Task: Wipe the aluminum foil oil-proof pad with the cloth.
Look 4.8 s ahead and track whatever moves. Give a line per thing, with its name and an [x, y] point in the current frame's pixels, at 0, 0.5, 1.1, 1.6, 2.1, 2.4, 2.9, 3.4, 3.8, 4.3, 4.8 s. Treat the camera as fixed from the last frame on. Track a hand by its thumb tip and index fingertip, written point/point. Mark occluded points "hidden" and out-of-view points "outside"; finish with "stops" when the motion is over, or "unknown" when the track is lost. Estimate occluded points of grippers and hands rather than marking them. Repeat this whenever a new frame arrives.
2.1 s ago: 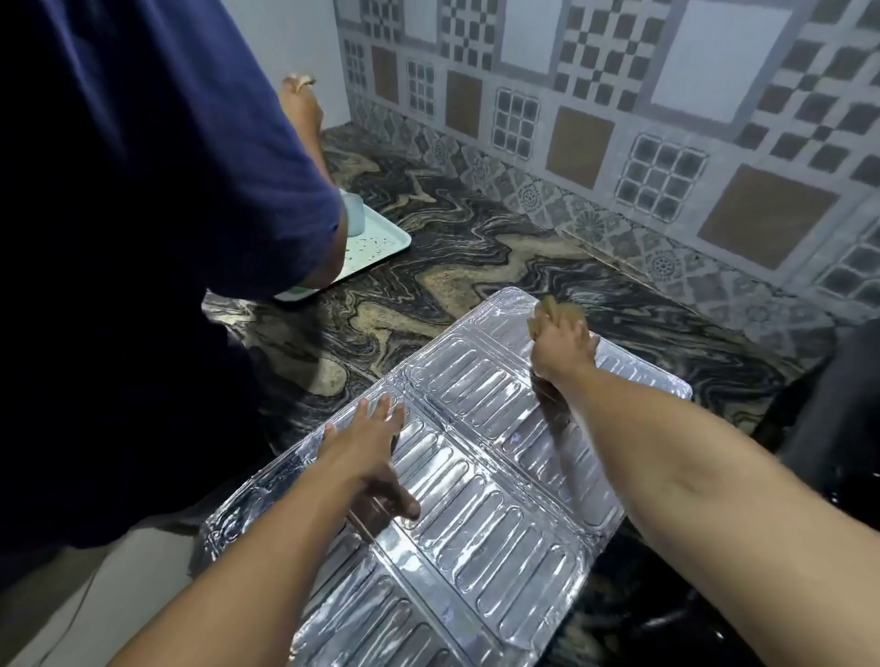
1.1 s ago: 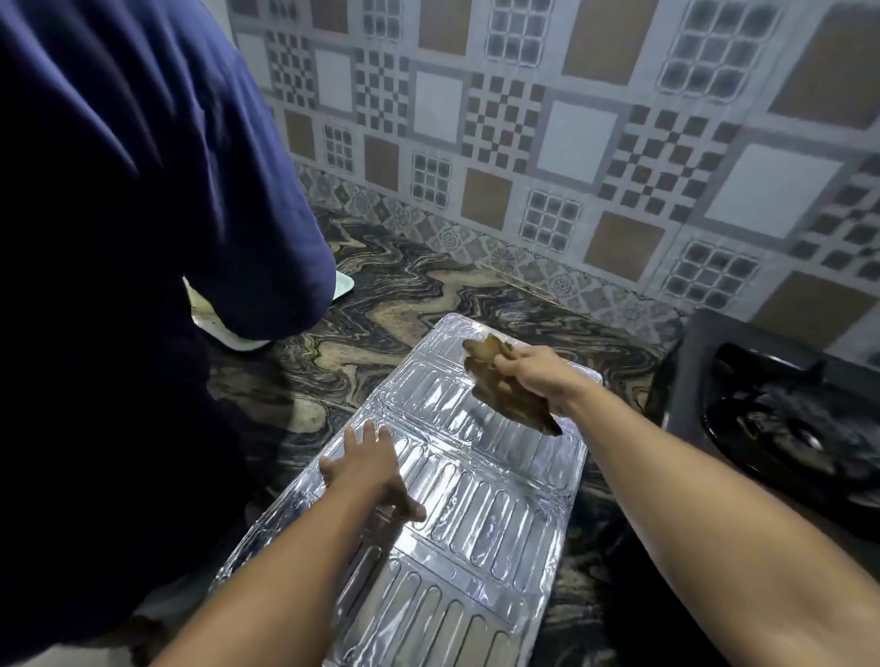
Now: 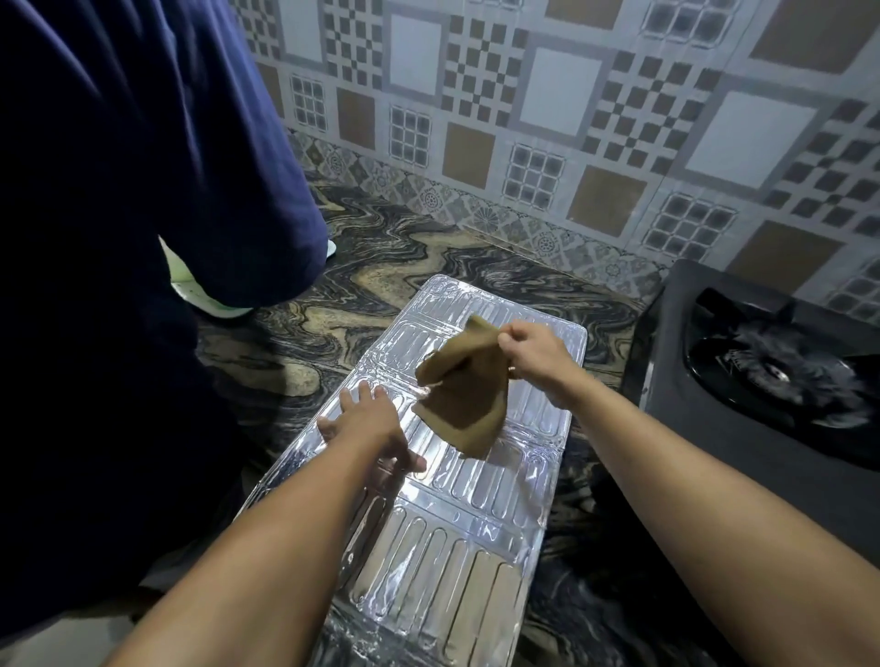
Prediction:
brown cloth: [465, 389] [513, 358] [453, 367] [408, 343] [417, 331] [474, 313] [474, 297] [510, 306] [483, 339] [558, 342] [489, 313]
left hand: [424, 471]/[373, 384] [425, 468]/[377, 384] [426, 467]/[375, 382] [423, 469]/[373, 388] [416, 421]/[370, 358] [418, 420]/[376, 345] [405, 416]/[390, 339] [405, 417]/[388, 339] [450, 389]/[402, 350] [453, 398]/[421, 350] [451, 395]/[418, 335]
right hand: [499, 338]/[494, 348] [530, 298]/[521, 318] [448, 400]/[431, 372] [397, 368]/[380, 346] [401, 349]/[388, 328] [443, 322]/[445, 302] [448, 308]/[450, 286] [497, 324]/[492, 298] [466, 367]/[461, 327] [532, 356]/[546, 327] [474, 327]/[469, 298]

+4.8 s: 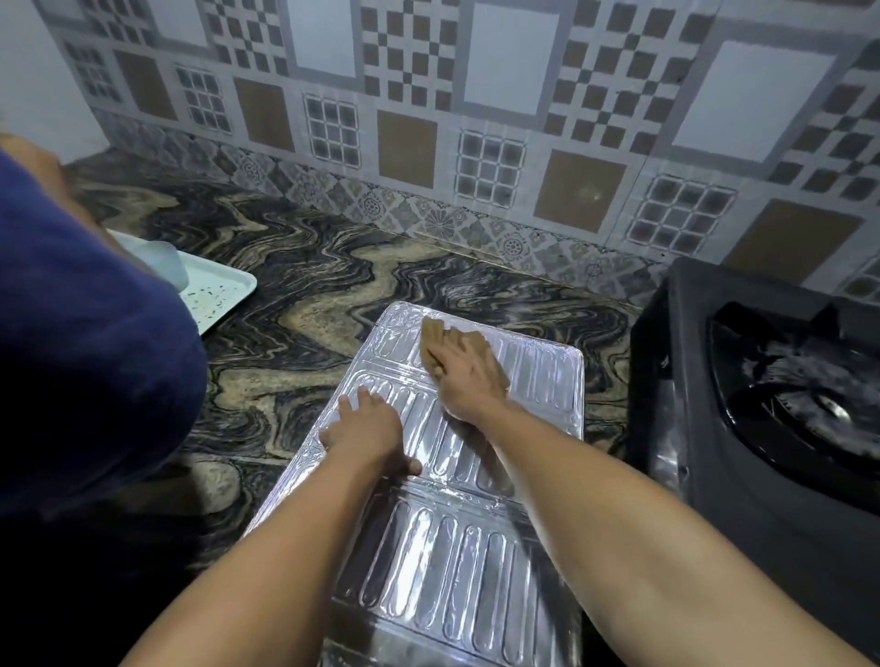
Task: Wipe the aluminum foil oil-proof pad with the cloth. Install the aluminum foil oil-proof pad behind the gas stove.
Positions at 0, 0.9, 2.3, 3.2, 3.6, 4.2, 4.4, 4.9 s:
aluminum foil oil-proof pad: [440, 536] [440, 536] [412, 554] [384, 536] [376, 542] [450, 572] [483, 578] [539, 606]
brown cloth: [457, 347] [548, 396] [472, 439] [567, 572] [563, 648] [555, 586] stops
left hand: [420, 467]/[370, 388] [418, 465]/[370, 388] [397, 476]/[325, 459] [344, 385]/[302, 381] [391, 272]/[348, 252] [482, 63]/outside unknown
right hand: [439, 367]/[429, 331] [529, 424]/[541, 393] [472, 517]/[443, 454] [603, 637]/[601, 633] outside/[598, 640] outside/[794, 582] outside outside

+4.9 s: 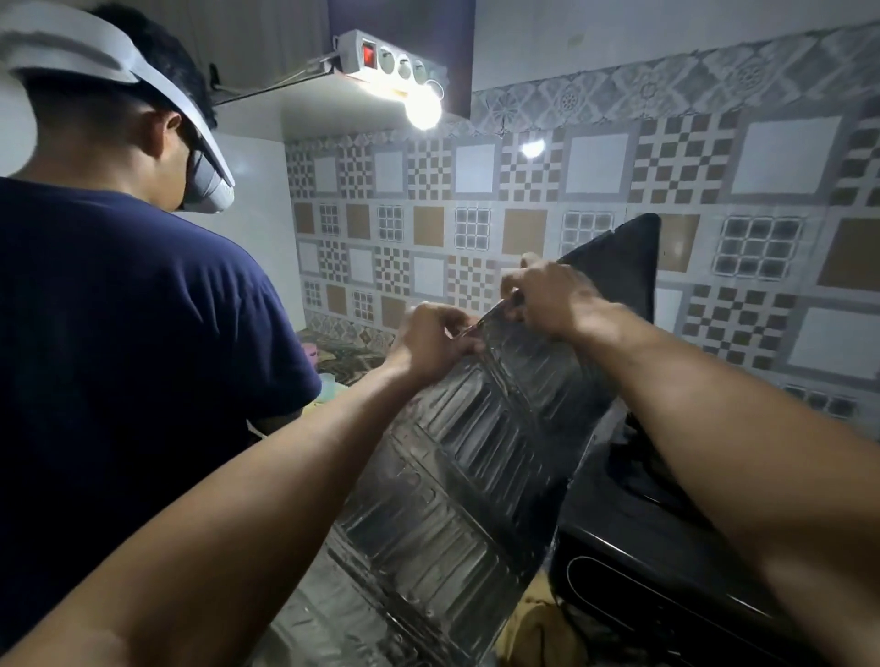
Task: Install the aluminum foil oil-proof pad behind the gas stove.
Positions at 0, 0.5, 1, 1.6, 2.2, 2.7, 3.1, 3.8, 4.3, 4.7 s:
aluminum foil oil-proof pad: [454, 461] [457, 412] [462, 343] [497, 355] [520, 340] [507, 321] [461, 345] [474, 381] [474, 378] [514, 314]
left hand: [486, 344]/[478, 333] [374, 397]/[371, 397] [344, 336]/[345, 332] [347, 349]/[350, 341] [430, 317]/[423, 335] [417, 316]/[421, 313] [371, 343]/[374, 336] [393, 367]/[391, 366] [391, 373]/[390, 370] [423, 352]/[435, 340]
right hand: [516, 306]/[501, 296] [616, 283]/[616, 277] [630, 297]/[617, 297] [672, 326]/[665, 322] [648, 294]/[674, 290] [607, 269]/[615, 263] [545, 288]/[554, 283] [529, 334]/[528, 306] [525, 322]/[515, 313] [586, 261]/[572, 269]

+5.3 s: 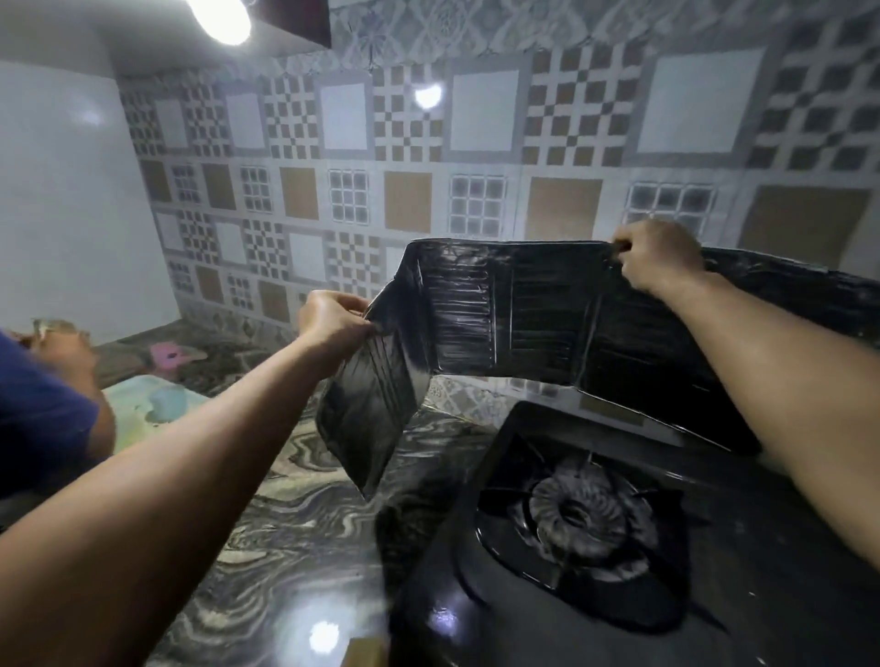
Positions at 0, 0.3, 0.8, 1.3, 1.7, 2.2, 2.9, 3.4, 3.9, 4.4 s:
aluminum foil oil-proof pad: [523, 312] [583, 345] [631, 369] [634, 372] [630, 369] [634, 370] [632, 368] [631, 368] [634, 368] [637, 371]
left hand: [388, 334]/[383, 320] [449, 333]/[445, 327] [509, 345]/[506, 347] [508, 348]/[502, 355] [494, 345]/[487, 343] [505, 335]/[492, 354] [527, 330]/[521, 364] [510, 348]/[519, 371] [521, 332]/[520, 366] [520, 312]/[495, 352]
right hand: [633, 257]/[613, 256] [674, 293]/[661, 293] [720, 350]/[717, 345] [714, 358]/[711, 347] [705, 352]/[705, 342] [707, 343]/[708, 343] [718, 342]/[710, 338] [718, 347]/[702, 338] [717, 346]/[713, 327] [710, 338]/[710, 310]

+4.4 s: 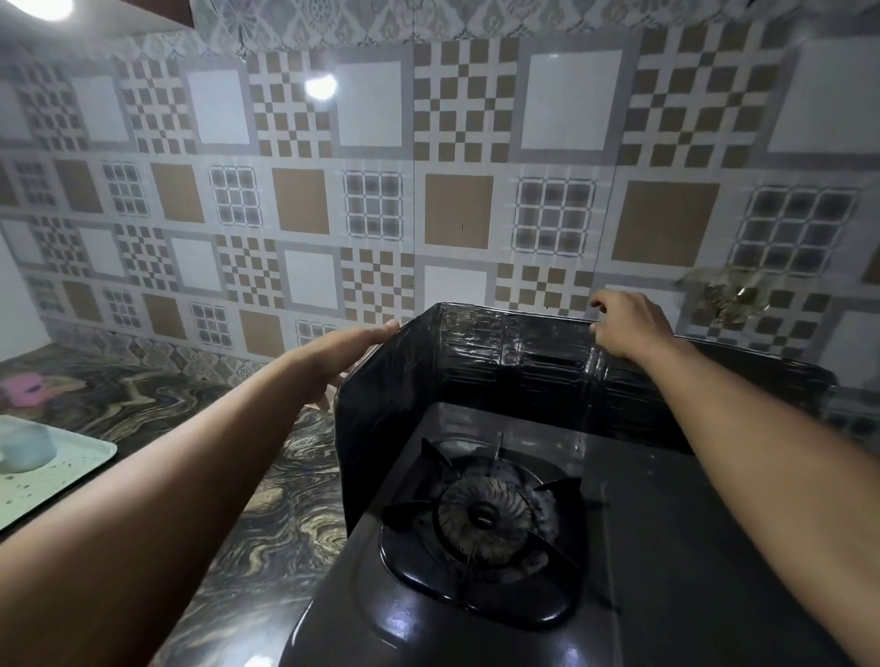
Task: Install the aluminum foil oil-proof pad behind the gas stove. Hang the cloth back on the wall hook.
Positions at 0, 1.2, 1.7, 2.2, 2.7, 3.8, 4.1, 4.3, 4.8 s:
brown cloth: hidden outside outside outside outside outside outside [582, 567] [743, 460]
left hand: [404, 317]/[387, 359] outside outside outside outside [159, 586]/[198, 601] [392, 522]/[404, 504] [499, 452]/[516, 465] [665, 356]/[700, 363]
right hand: [595, 326]/[594, 300] outside outside outside outside outside/[376, 639] [615, 556]/[630, 541] [729, 492]/[717, 469] [863, 386]/[788, 364]

